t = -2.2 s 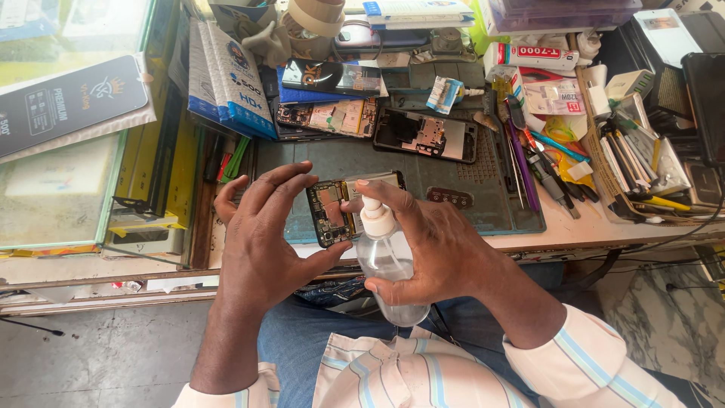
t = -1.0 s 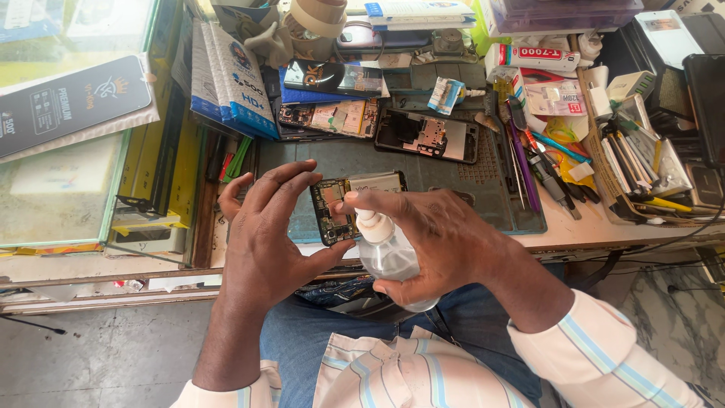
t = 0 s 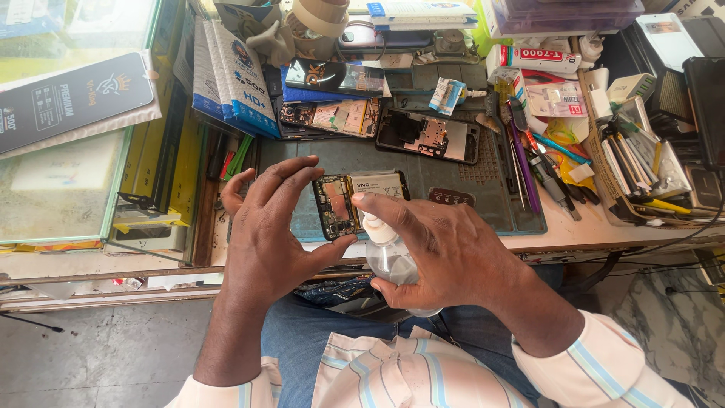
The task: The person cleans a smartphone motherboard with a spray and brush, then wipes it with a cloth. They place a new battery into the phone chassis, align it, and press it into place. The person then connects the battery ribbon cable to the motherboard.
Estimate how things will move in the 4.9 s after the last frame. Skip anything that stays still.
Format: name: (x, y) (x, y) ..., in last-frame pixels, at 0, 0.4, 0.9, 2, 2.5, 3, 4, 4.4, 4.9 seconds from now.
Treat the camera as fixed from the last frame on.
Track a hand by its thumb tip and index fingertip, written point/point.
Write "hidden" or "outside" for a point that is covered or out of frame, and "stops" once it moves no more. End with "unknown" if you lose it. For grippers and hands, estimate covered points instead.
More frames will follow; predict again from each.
clear spray bottle: (398, 265) (400, 269) (393, 270) (720, 80) (711, 26) (672, 30) (672, 30) (672, 30) hidden
purple toothbrush: (524, 165) (524, 165) (524, 165) (524, 165) (524, 165) (524, 165) (436, 209) (391, 231) (402, 221)
left hand: (351, 245)/(322, 172) (355, 244)/(324, 172) (357, 246)/(327, 172) (334, 241)/(308, 186) (331, 241)/(307, 188) (334, 241)/(308, 188) (338, 245)/(301, 190) (343, 250)/(302, 196) (343, 252)/(303, 198)
right hand: (380, 285)/(367, 194) (377, 280)/(386, 193) (367, 275)/(377, 193) (652, 133)/outside (681, 79)/(713, 59) (547, 127)/(553, 127) (449, 222)/(446, 202) (405, 247)/(395, 224) (412, 240)/(400, 220)

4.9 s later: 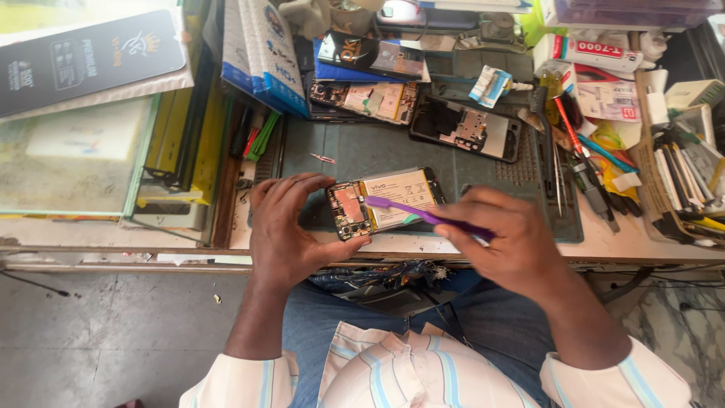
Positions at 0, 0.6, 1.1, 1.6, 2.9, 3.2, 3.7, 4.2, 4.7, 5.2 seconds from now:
purple toothbrush: (428, 215) (438, 208) (407, 223) (398, 224) (408, 175) (393, 164) (395, 171) (393, 176) (401, 180) (403, 171)
left hand: (364, 242)/(327, 182) (364, 246)/(328, 179) (365, 250)/(328, 184) (367, 250)/(328, 187) (365, 250)/(328, 186) (365, 250)/(329, 186) (366, 249)/(328, 187) (366, 252)/(329, 186) (366, 253)/(330, 187) (367, 258)/(329, 187)
right hand: (439, 236)/(428, 215) (446, 225)/(441, 197) (425, 241)/(406, 220) (416, 252)/(396, 220) (436, 177)/(409, 177) (418, 155)/(393, 160) (417, 162)/(396, 171) (420, 162)/(397, 174) stops

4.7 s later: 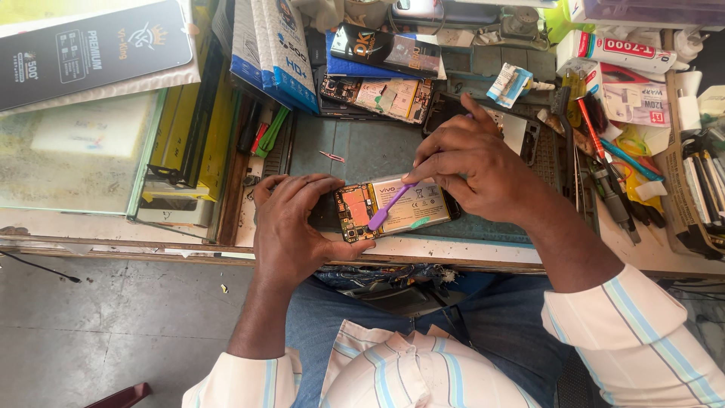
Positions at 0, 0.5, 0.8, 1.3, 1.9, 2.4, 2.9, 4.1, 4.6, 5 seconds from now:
purple toothbrush: (412, 181) (415, 173) (413, 178) (409, 184) (438, 149) (421, 184) (420, 185) (416, 159) (404, 182) (408, 181)
right hand: (434, 171)/(413, 175) (434, 169)/(412, 179) (439, 168)/(413, 180) (434, 172)/(412, 180) (445, 156)/(431, 151) (443, 185)/(426, 183) (436, 189)/(422, 186) (425, 167)/(405, 165) (419, 176)/(399, 177) (419, 181)/(403, 181)

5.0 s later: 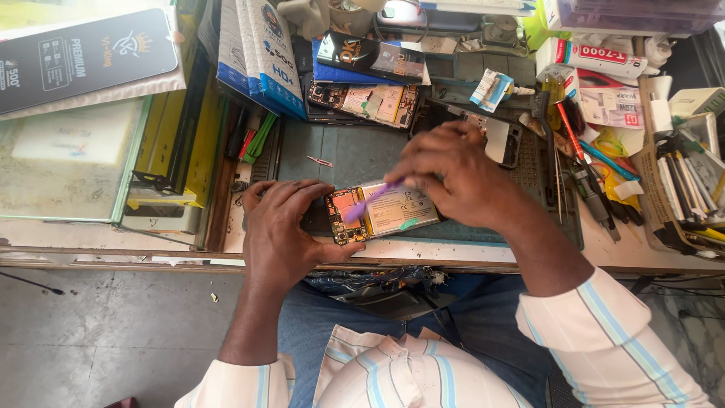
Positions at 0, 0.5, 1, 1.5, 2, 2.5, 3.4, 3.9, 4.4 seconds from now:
purple toothbrush: (397, 184) (416, 189) (435, 179) (518, 198) (513, 205) (509, 201) (594, 157) hidden hidden
off-white cloth: (306, 16) (306, 16) (306, 16) (306, 16) (306, 16) (306, 16) (306, 16) (304, 6) (348, 3)
left hand: (362, 259)/(326, 189) (362, 259)/(325, 190) (363, 253)/(326, 187) (360, 245)/(333, 186) (364, 249)/(338, 191) (371, 255)/(337, 188) (366, 234)/(336, 173) (357, 217)/(328, 173) (363, 225)/(330, 176)
right hand: (408, 183)/(391, 183) (427, 193)/(409, 191) (451, 185)/(436, 178) (526, 206)/(530, 185) (522, 217)/(525, 203) (517, 214)/(520, 200) (592, 175)/(601, 170) (328, 37)/(320, 26) outside

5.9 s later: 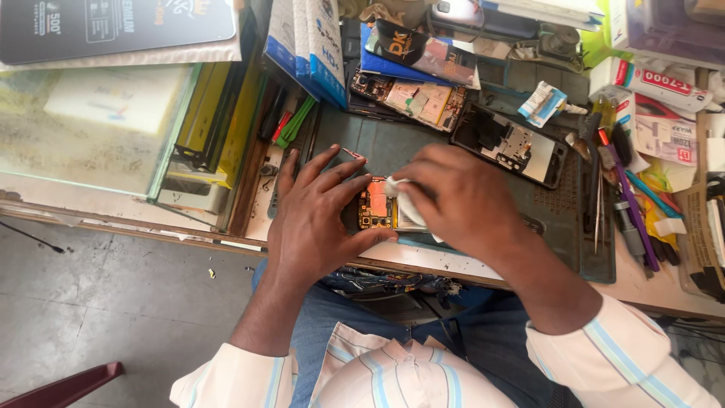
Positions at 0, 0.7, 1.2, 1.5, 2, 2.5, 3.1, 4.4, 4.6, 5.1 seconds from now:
off-white cloth: (408, 204) (410, 205) (405, 202) (406, 203) (429, 117) hidden hidden (362, 19) stops
black replacement screen with orange ribbon cable and white backing: (116, 20) (116, 20) (116, 20) (116, 20) (116, 20) (116, 20) (129, 8) (536, 223) stops
left hand: (394, 242)/(366, 176) (393, 241)/(364, 178) (393, 242)/(365, 177) (392, 242)/(364, 178) (392, 239)/(361, 177) (390, 232)/(358, 166) (391, 227)/(358, 161) (385, 236)/(368, 163) (381, 234)/(366, 159) (380, 222)/(365, 152)
right hand: (401, 193)/(400, 185) (398, 197)/(400, 193) (395, 191)/(395, 189) (390, 192)/(394, 189) (429, 86)/(429, 68) outside (171, 59)/outside (544, 263)/(537, 210) (541, 259)/(537, 201) (542, 257)/(545, 197)

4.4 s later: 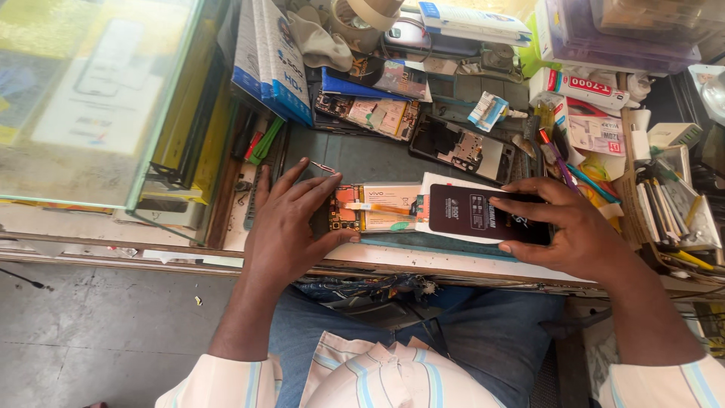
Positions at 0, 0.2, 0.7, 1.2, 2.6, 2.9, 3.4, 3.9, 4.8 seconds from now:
left hand: (356, 240)/(334, 173) (353, 239)/(333, 170) (351, 228)/(331, 163) (351, 224)/(332, 163) (350, 226)/(336, 162) (349, 225)/(336, 162) (350, 225)/(330, 159) stops
right hand: (506, 252)/(493, 203) (504, 249)/(493, 196) (505, 248)/(499, 191) (509, 247)/(507, 189) (467, 243)/(456, 181) (468, 243)/(455, 188) (397, 221)/(380, 202) (387, 219)/(369, 206) (378, 219)/(368, 206)

